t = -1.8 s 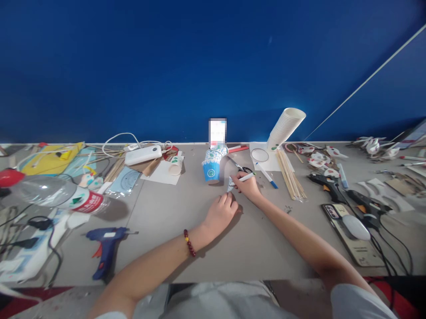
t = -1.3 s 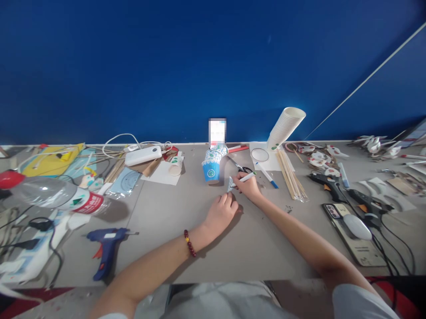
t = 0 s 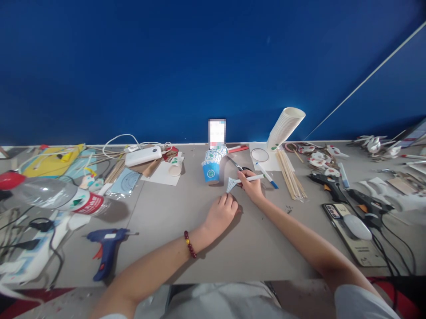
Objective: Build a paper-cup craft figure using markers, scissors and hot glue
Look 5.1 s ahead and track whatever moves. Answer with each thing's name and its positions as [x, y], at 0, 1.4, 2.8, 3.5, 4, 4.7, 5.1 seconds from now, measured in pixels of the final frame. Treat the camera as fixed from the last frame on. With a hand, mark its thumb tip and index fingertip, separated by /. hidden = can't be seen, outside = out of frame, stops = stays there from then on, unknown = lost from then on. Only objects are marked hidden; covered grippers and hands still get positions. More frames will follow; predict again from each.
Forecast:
white marker with green tip: [252, 178] [243, 177] [244, 176] [244, 177] [242, 179] [243, 176] [242, 176]
right hand: [238, 172]/[240, 180] [235, 181]/[234, 181] [236, 182]/[235, 183] [236, 183]/[236, 184] [235, 184]/[236, 186] [236, 180]/[235, 180] [235, 180]/[235, 180]

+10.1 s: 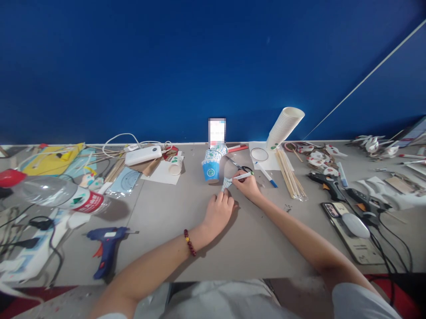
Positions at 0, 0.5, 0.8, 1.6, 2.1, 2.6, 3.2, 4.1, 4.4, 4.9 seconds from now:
white marker with green tip: [240, 176] [242, 176] [241, 179] [241, 179] [245, 177] [241, 180] [244, 177] [242, 179] [250, 175] [255, 174]
left hand: [234, 204]/[230, 200] [235, 204]/[230, 201] [235, 204]/[230, 200] [235, 204]/[230, 201] [234, 204]/[230, 200] [235, 204]/[230, 201] [234, 204]/[230, 202] [235, 204]/[229, 201] [234, 205]/[230, 201] [244, 215]/[238, 217]
right hand: [234, 180]/[234, 181] [235, 180]/[234, 181] [234, 182]/[235, 183] [235, 182]/[235, 184] [237, 181]/[236, 183] [235, 182]/[235, 184] [237, 180]/[237, 182] [236, 182]/[237, 184] [241, 177]/[241, 178] [244, 173]/[244, 173]

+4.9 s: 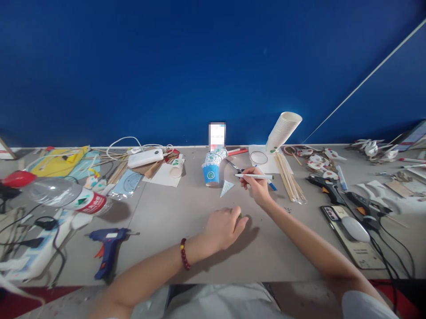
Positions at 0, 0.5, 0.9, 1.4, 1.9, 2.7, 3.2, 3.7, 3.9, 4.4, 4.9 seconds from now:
white marker with green tip: [254, 176] [260, 209] [257, 220] [254, 227] [260, 256] [260, 186] [258, 187] [260, 188] [261, 189] stops
green marker cap: hidden [226, 217] [225, 222] [227, 229] [232, 252] hidden hidden [281, 205] stops
blue and white paper-cup figure: [213, 167] [213, 167] [213, 167] [213, 167] [213, 167] [213, 165] [212, 168] [201, 181] stops
left hand: [243, 217]/[237, 219] [232, 219]/[230, 226] [230, 225]/[230, 232] [233, 232]/[234, 239] [234, 255]/[229, 265] [212, 174]/[204, 163] [210, 179]/[204, 164] [190, 195]/[193, 175] [189, 196]/[194, 176] [192, 196]/[195, 175] [191, 193]/[191, 173]
right hand: [243, 175]/[244, 175] [255, 201]/[249, 206] [247, 212]/[242, 213] [247, 217]/[238, 220] [252, 246]/[248, 265] [259, 191]/[256, 183] [264, 193]/[257, 185] [246, 190]/[240, 184] [231, 188]/[229, 180] [227, 192]/[226, 182] [227, 191]/[226, 192]

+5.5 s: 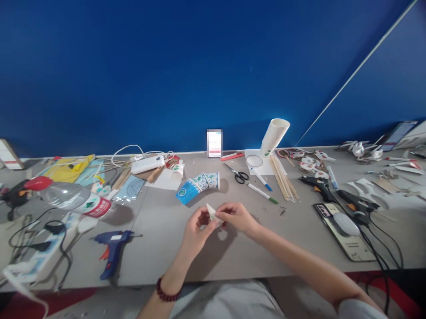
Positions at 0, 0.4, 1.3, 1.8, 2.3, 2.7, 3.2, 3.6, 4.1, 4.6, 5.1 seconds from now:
small paper triangle: [212, 214] [200, 218] [200, 220] [202, 221] [190, 212] [199, 188] [206, 192] stops
blue hot glue gun: [114, 245] [114, 245] [106, 250] [93, 255] [219, 208] [259, 198] [237, 196] [234, 190] [239, 192] [242, 193] [239, 197]
left hand: [216, 218]/[212, 215] [203, 222]/[202, 222] [200, 223]/[201, 223] [202, 224]/[202, 222] [191, 210]/[192, 206] [202, 191]/[203, 188] [209, 193]/[211, 189] [207, 192]/[206, 189] stops
right hand: [215, 214]/[215, 216] [167, 253]/[170, 254] [95, 291]/[120, 267] [84, 279]/[99, 278] [211, 227]/[210, 231] [240, 222]/[239, 213] [228, 224]/[231, 217] [232, 200]/[227, 206] [234, 207]/[228, 202] [234, 199]/[233, 201] [230, 203]/[232, 207]

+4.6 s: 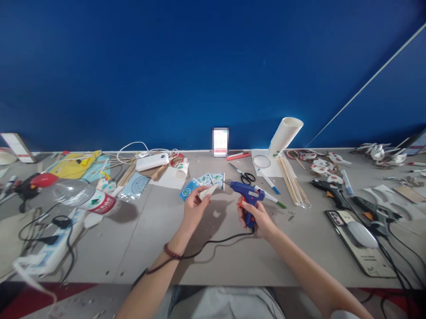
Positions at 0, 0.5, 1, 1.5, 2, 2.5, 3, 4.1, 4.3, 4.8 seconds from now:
right hand: [241, 202]/[239, 204] [236, 205]/[238, 209] [237, 205]/[239, 211] [237, 205]/[240, 213] [237, 205]/[241, 213] [238, 205]/[242, 216] stops

